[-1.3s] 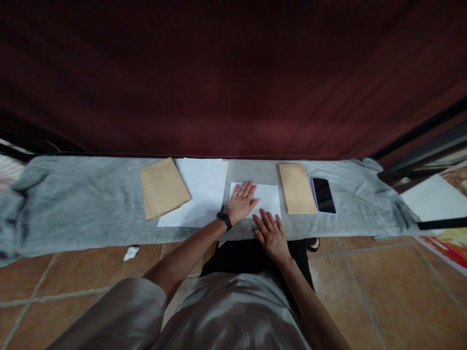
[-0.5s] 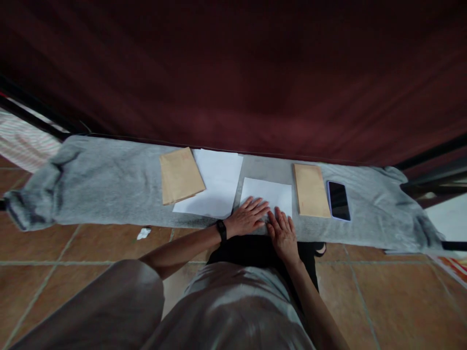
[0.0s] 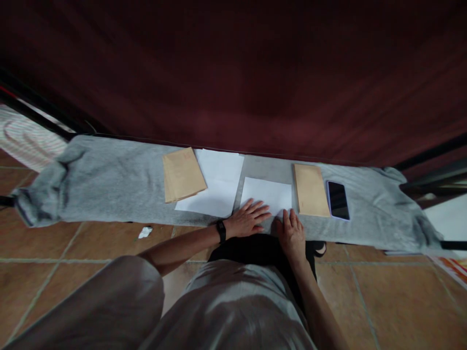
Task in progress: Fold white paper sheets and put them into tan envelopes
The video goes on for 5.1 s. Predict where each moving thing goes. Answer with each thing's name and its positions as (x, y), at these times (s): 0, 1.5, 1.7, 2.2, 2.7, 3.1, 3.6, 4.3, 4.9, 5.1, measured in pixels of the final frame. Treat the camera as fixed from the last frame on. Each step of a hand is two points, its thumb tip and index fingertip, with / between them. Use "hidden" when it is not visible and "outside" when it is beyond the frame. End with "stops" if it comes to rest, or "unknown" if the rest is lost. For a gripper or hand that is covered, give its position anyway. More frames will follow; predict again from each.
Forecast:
left hand: (264, 231)/(271, 217) (270, 213)/(271, 200) (271, 202)/(272, 189) (271, 206)/(274, 192) (265, 229)/(270, 214) (262, 220)/(265, 204) (253, 201)/(250, 197) (247, 201)/(243, 197) (249, 213)/(250, 208) (255, 212)/(258, 204)
right hand: (279, 223)/(285, 211) (287, 213)/(285, 220) (288, 213)/(285, 219) (286, 212)/(285, 216) (287, 212)/(285, 218) (290, 209)/(288, 213) (296, 209)/(295, 209) (278, 212)/(276, 209) (284, 237)/(274, 218) (282, 236)/(272, 218)

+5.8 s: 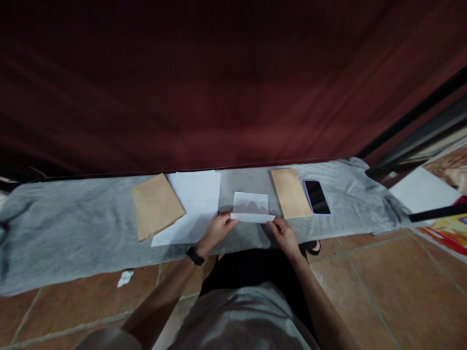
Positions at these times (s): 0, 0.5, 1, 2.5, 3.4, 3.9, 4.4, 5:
left hand: (239, 222)/(239, 219) (236, 212)/(236, 214) (234, 206)/(234, 209) (258, 214)/(255, 201) (243, 213)/(241, 199) (243, 213)/(241, 199) (263, 215)/(263, 202) (249, 208)/(247, 194)
right hand: (270, 224)/(267, 224) (268, 213)/(267, 212) (268, 210)/(270, 206) (255, 213)/(259, 199) (258, 213)/(262, 200) (251, 220)/(257, 206) (256, 223)/(257, 208) (256, 218)/(259, 206)

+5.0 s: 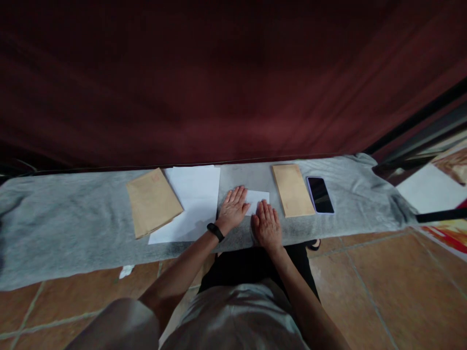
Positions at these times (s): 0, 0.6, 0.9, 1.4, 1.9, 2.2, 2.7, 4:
folded white paper sheet: (252, 203) (252, 204) (252, 203) (250, 210) stops
left hand: (248, 205)/(247, 191) (248, 205)/(246, 191) (246, 203)/(243, 188) (237, 218)/(247, 207) (252, 219)/(255, 206) (250, 219)/(251, 204) (243, 218)/(241, 202) (246, 236)/(242, 217)
right hand: (256, 217)/(260, 204) (260, 198)/(261, 188) (260, 197)/(258, 192) (262, 215)/(256, 212) (260, 226)/(255, 218) (257, 218)/(255, 208) (254, 218)/(260, 204) (252, 234)/(255, 218)

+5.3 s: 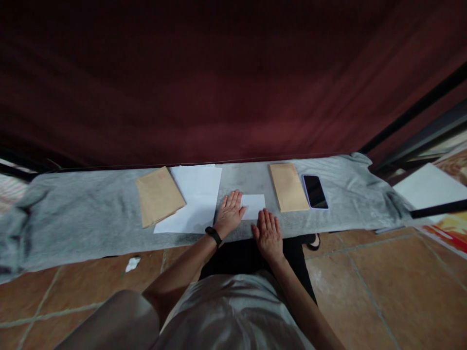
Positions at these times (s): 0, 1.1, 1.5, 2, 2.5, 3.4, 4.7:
folded white paper sheet: (249, 207) (254, 191) (248, 211) stops
left hand: (245, 208)/(242, 195) (243, 200)/(249, 198) (236, 221)/(244, 218) (258, 221)/(258, 207) (247, 217)/(245, 202) (246, 217)/(246, 204) (246, 239)/(249, 221)
right hand: (254, 227)/(261, 212) (272, 215)/(285, 199) (254, 228)/(252, 213) (252, 229)/(251, 215) (256, 223)/(259, 210) (255, 213)/(258, 200) (256, 224)/(258, 210)

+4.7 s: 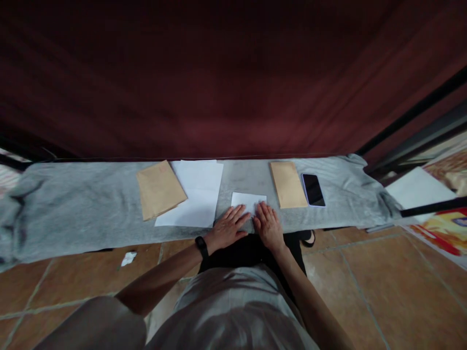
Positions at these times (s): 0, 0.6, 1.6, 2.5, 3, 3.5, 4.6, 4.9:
left hand: (247, 234)/(250, 216) (240, 234)/(241, 215) (240, 219)/(235, 200) (238, 205)/(245, 202) (238, 200)/(242, 197) (252, 211)/(249, 198) (251, 234)/(250, 215) (248, 237)/(246, 216)
right hand: (256, 220)/(259, 206) (262, 223)/(265, 209) (265, 202)/(263, 205) (263, 213)/(260, 205) (250, 208)/(251, 197) (255, 208)/(259, 196) stops

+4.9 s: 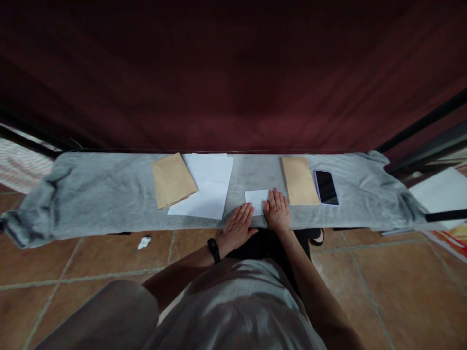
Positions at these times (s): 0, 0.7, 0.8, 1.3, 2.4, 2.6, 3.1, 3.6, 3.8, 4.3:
left hand: (256, 230)/(255, 210) (249, 219)/(255, 211) (247, 217)/(254, 212) (247, 214)/(252, 211) (248, 200)/(248, 187) (248, 200)/(249, 186) (258, 208)/(259, 196) (261, 218)/(254, 199) (257, 219)/(251, 200) (256, 219)/(249, 199)
right hand: (265, 204)/(270, 192) (269, 217)/(275, 202) (269, 216)/(275, 202) (269, 215)/(272, 204) (271, 205)/(275, 191) (260, 210)/(262, 198) (262, 212)/(265, 199) (263, 212)/(268, 199) (267, 213)/(273, 199) (273, 216)/(280, 203)

